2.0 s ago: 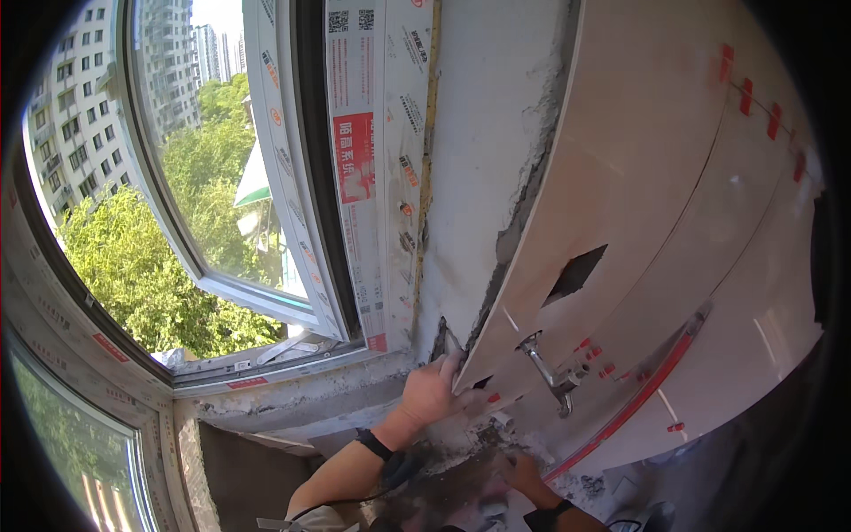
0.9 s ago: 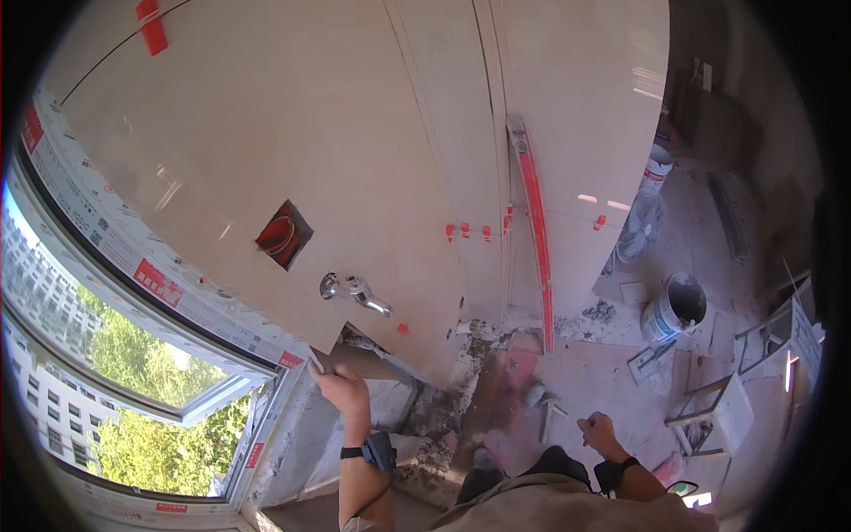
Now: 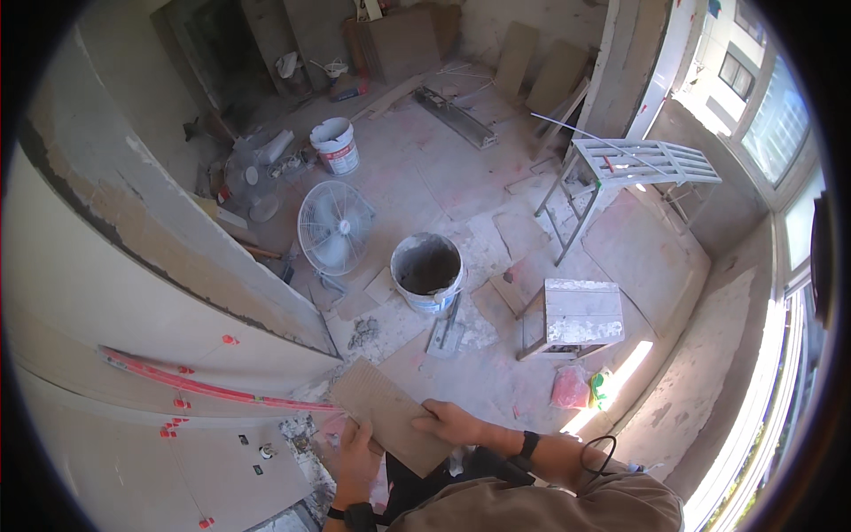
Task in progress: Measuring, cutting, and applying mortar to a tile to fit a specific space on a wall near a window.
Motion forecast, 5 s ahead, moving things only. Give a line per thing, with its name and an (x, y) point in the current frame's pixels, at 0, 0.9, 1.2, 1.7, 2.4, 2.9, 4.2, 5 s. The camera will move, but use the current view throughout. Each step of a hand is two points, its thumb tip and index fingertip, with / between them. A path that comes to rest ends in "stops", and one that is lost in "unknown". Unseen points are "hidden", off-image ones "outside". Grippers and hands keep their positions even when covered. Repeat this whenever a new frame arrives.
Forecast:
narrow beige cut tile: (392, 418) (382, 346) (398, 349) (400, 336) (410, 282) (400, 314) (395, 227) (385, 218)
metal mortar trowel: (439, 290) (456, 303) (427, 274) (432, 284) (449, 269) (433, 274) (453, 231) (443, 203)
left hand: (366, 419)/(369, 402) (372, 349)/(365, 346) (390, 355)/(381, 356) (391, 339)/(384, 338) (394, 283)/(396, 279) (386, 314)/(389, 315) (377, 224)/(384, 220) (367, 217)/(366, 214)
right hand: (413, 424)/(417, 416) (453, 328)/(456, 328) (445, 283)/(449, 282) (453, 288)/(455, 288) (472, 283)/(467, 273) (448, 281)/(451, 283) (473, 248)/(470, 235) (468, 211)/(476, 228)

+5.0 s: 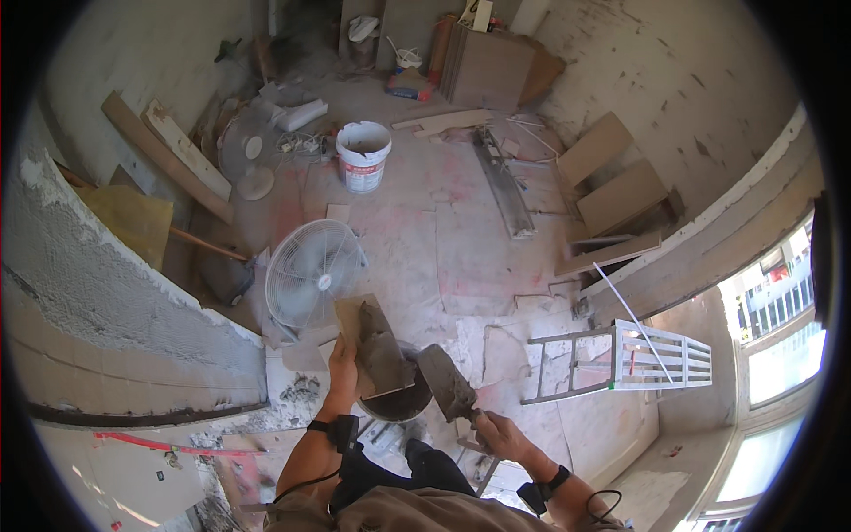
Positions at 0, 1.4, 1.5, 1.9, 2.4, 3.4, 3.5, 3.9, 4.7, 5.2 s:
narrow beige cut tile: (374, 346) (396, 415) (389, 410) (385, 411) (386, 391) (372, 400) (375, 408) (368, 418) (319, 434) (298, 508)
metal mortar trowel: (452, 390) (434, 360) (435, 382) (431, 389) (426, 447) (450, 400) (421, 393) (432, 384) (411, 421) (364, 481)
left hand: (353, 337)/(353, 323) (379, 412)/(377, 395) (373, 403)/(370, 390) (370, 402)/(368, 387) (368, 386)/(365, 372) (348, 390)/(359, 381) (351, 394)/(361, 385) (348, 409)/(352, 396) (302, 432)/(310, 418) (279, 518)/(279, 495)
right hand: (474, 417)/(471, 430) (455, 367)/(457, 387) (461, 398)/(468, 400) (457, 413)/(469, 402) (464, 427)/(469, 456) (470, 424)/(474, 429) (448, 415)/(453, 425) (458, 398)/(461, 415) (418, 437)/(417, 431) (319, 502)/(315, 507)

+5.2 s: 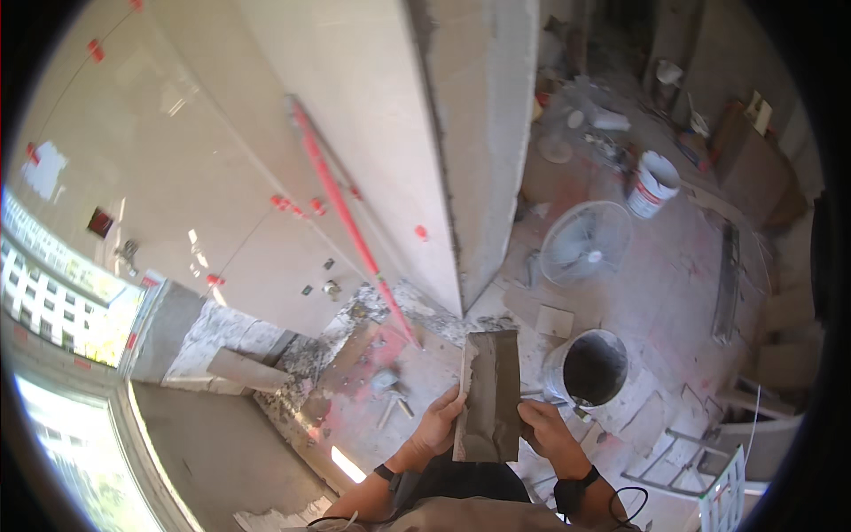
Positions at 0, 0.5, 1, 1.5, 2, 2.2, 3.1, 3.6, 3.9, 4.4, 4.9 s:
narrow beige cut tile: (488, 396) (287, 441) (171, 405) (155, 320) (155, 301) (160, 295) (171, 269) (174, 263) stops
left hand: (463, 392)/(474, 376) (256, 471)/(284, 441) (168, 425)/(177, 398) (167, 336)/(161, 318) (169, 311)/(153, 290) (169, 305)/(149, 282) (183, 277)/(156, 258) (187, 268)/(157, 255) (189, 268)/(160, 254) (192, 266)/(168, 251) (194, 268)/(170, 250)
right hand: (520, 402)/(503, 406) (327, 437)/(322, 438) (272, 354)/(274, 365) (233, 290)/(237, 291) (204, 266)/(204, 248) (199, 266)/(202, 245) (198, 268)/(202, 244) (203, 275)/(202, 247) (203, 275)/(203, 249) stops

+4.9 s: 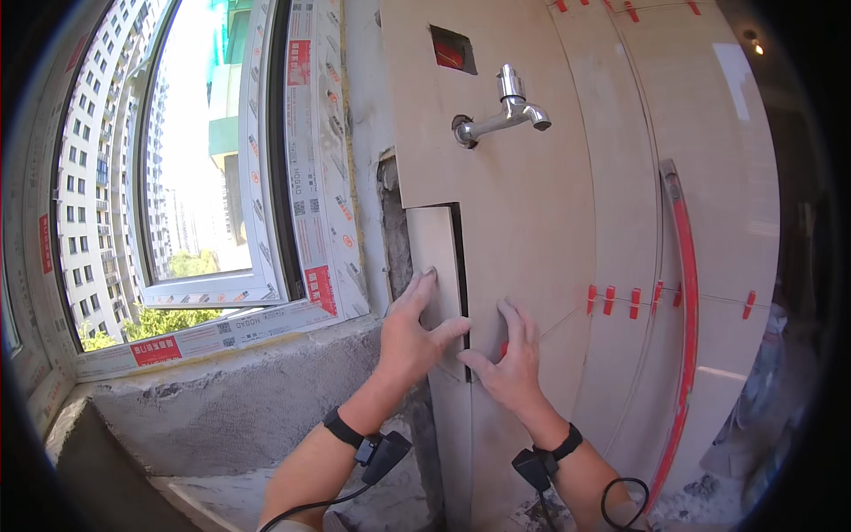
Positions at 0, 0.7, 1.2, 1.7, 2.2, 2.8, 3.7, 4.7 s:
left hand: (464, 323)/(422, 270) (466, 314)/(427, 266) (456, 309)/(436, 266) (450, 301)/(430, 260) (452, 291)/(435, 252) (448, 287)/(430, 245) (429, 294)/(431, 258) (448, 347)/(447, 273)
right hand: (462, 353)/(505, 302) (462, 352)/(490, 302) (471, 345)/(499, 293) (481, 351)/(501, 293) (482, 349)/(502, 294) (478, 352)/(495, 298) (494, 291)/(474, 251) (468, 362)/(511, 304)

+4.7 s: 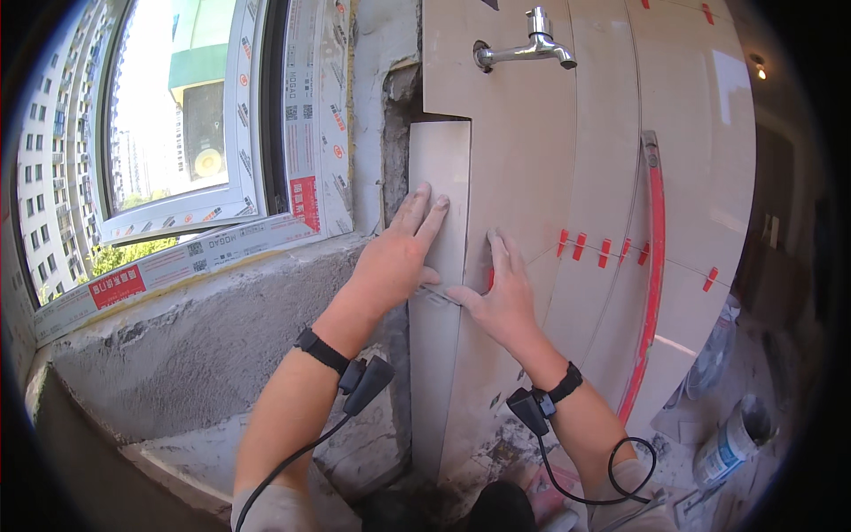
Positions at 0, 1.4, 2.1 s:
narrow beige cut tile: (439, 213) (421, 211) (417, 211)
left hand: (430, 273)/(437, 194) (442, 220)/(407, 159) (441, 231)/(403, 169)
right hand: (451, 289)/(496, 233) (474, 286)/(500, 248) (480, 292)/(489, 259)

